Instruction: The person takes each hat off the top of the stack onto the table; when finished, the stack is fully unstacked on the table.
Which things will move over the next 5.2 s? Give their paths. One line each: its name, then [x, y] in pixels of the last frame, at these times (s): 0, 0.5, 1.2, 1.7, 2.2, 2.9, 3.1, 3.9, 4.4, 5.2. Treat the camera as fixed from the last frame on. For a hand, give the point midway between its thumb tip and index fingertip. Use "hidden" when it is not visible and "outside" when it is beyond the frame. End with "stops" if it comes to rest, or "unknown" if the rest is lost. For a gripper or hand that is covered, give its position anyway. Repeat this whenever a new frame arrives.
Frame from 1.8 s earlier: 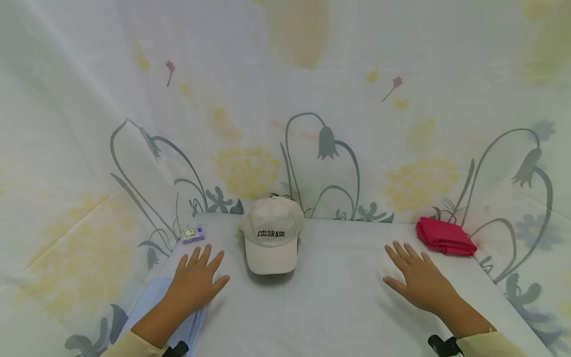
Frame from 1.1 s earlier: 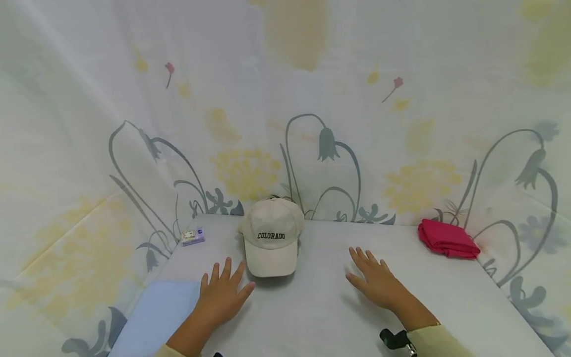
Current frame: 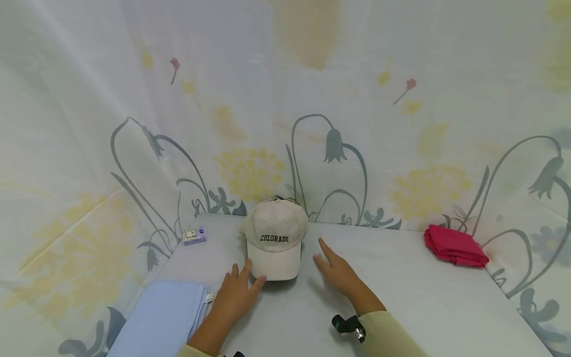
cream COLORADO cap: [276, 239] [275, 239] [274, 240] [272, 243] [274, 247] [285, 249] [292, 248] [324, 247] [336, 249] [342, 247]
left hand: [259, 266] [256, 263] [258, 266] [255, 266] [256, 269] [266, 269] [274, 270] [303, 267] [315, 268] [326, 266]
right hand: [319, 245] [312, 236] [310, 233] [306, 238] [308, 239] [320, 241] [327, 240] [358, 243] [370, 246] [373, 249]

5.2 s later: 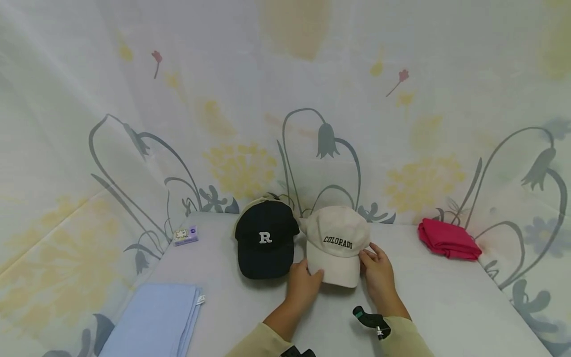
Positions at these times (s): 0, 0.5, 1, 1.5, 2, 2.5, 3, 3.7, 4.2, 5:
left hand: [320, 263] [317, 263] [316, 262] [314, 264] [314, 270] [299, 288] [263, 284] [244, 261] [248, 263] [249, 269]
right hand: [367, 245] [361, 243] [357, 247] [357, 249] [360, 247] [337, 245] [311, 243] [299, 230] [297, 232] [300, 238]

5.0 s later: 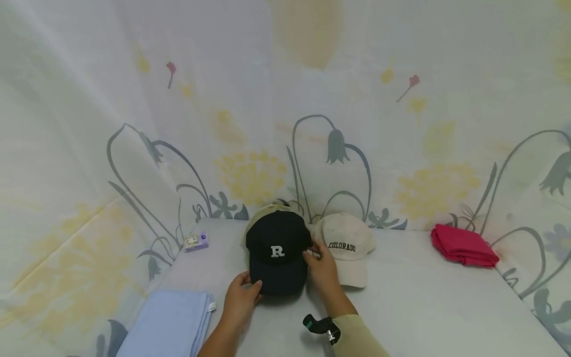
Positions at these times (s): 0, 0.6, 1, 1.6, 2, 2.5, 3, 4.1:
black cap with white R: [277, 253] [288, 257] [306, 259] [343, 266] [366, 268] [387, 266] [409, 262] [409, 259]
left hand: [260, 275] [268, 278] [285, 280] [316, 283] [339, 285] [359, 280] [382, 279] [394, 278]
right hand: [310, 244] [321, 248] [340, 253] [377, 262] [401, 267] [422, 267] [440, 265] [439, 258]

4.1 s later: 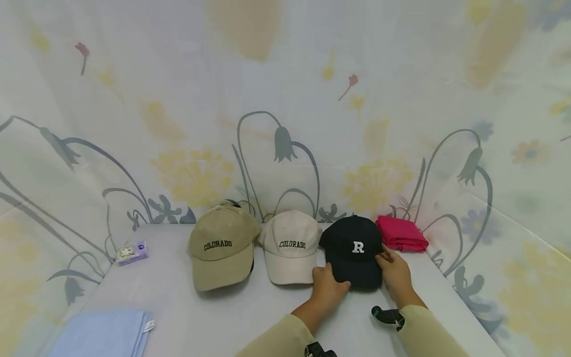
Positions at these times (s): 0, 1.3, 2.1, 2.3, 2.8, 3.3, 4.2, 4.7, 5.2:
left hand: [342, 270] [339, 282] [285, 284] [270, 281] [231, 276] [194, 273] [196, 274] [202, 274] [204, 275]
right hand: [381, 247] [387, 251] [330, 253] [318, 254] [293, 252] [275, 244] [262, 230] [256, 231] [257, 232]

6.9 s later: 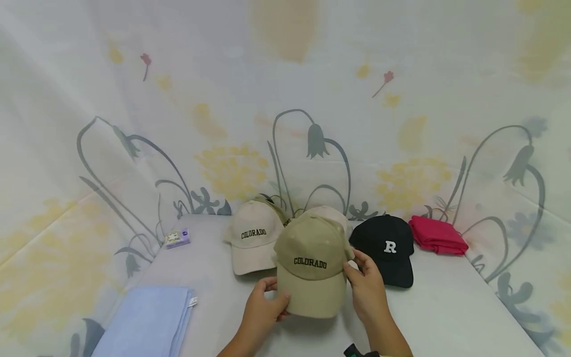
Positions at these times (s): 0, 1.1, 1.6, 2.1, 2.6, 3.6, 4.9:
khaki COLORADO cap: [310, 265] [373, 284] [395, 292] [409, 302] [405, 303] stops
left hand: [288, 287] [346, 301] [367, 308] [382, 318] [381, 326] [372, 325] [264, 273]
right hand: [349, 255] [409, 278] [433, 289] [445, 300] [442, 298] [448, 301] [340, 256]

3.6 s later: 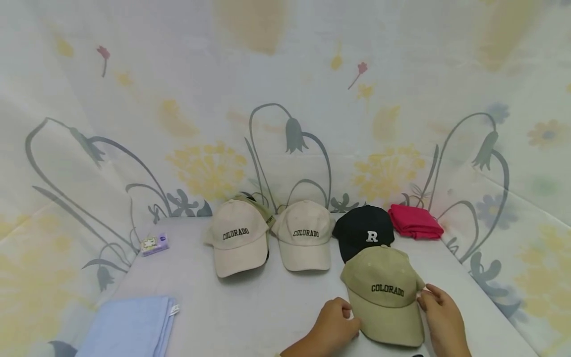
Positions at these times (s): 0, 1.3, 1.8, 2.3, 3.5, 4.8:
pale pinkish COLORADO cap: [238, 237] [238, 237] [238, 237] [238, 237] [239, 239] [254, 255]
left hand: [357, 315] [249, 274] [225, 271] [221, 264] [225, 265] [237, 280]
right hand: [427, 285] [324, 250] [295, 245] [279, 231] [268, 230] [285, 245]

